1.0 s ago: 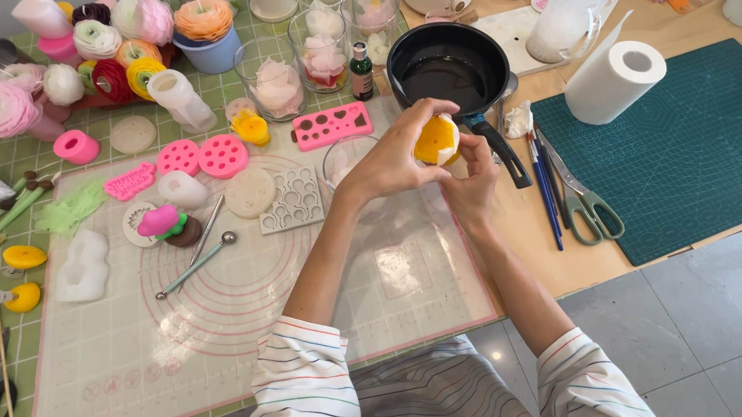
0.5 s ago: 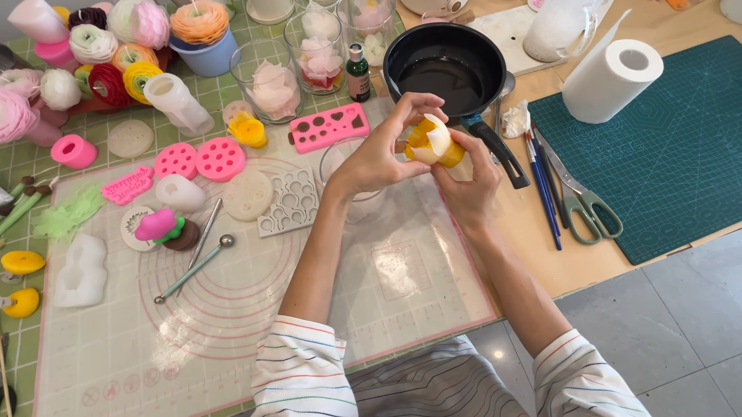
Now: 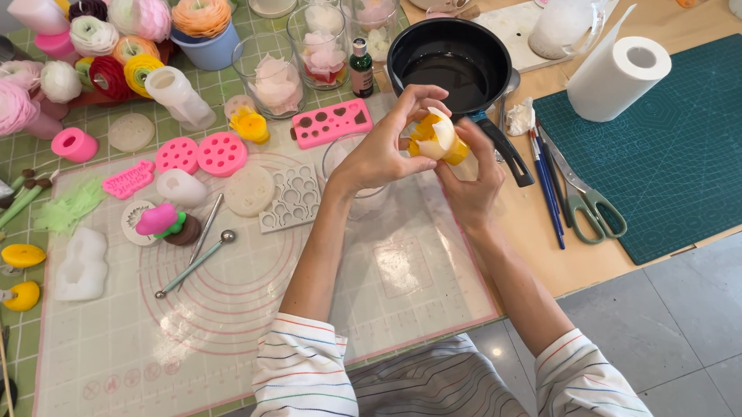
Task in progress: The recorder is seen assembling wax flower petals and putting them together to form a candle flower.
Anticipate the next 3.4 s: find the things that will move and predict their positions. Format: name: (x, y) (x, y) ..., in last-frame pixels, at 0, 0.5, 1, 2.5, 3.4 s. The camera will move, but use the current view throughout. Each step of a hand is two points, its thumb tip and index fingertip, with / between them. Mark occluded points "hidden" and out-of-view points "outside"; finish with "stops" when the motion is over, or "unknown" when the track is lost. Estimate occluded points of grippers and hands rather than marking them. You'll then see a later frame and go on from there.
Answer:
left hand: (437, 167)/(444, 96) (437, 165)/(442, 91) (442, 169)/(450, 90) (377, 145)/(382, 146) (358, 106)/(346, 78)
right hand: (436, 158)/(459, 128) (433, 157)/(458, 129) (425, 161)/(443, 126) (422, 148)/(431, 126) (422, 147)/(431, 125)

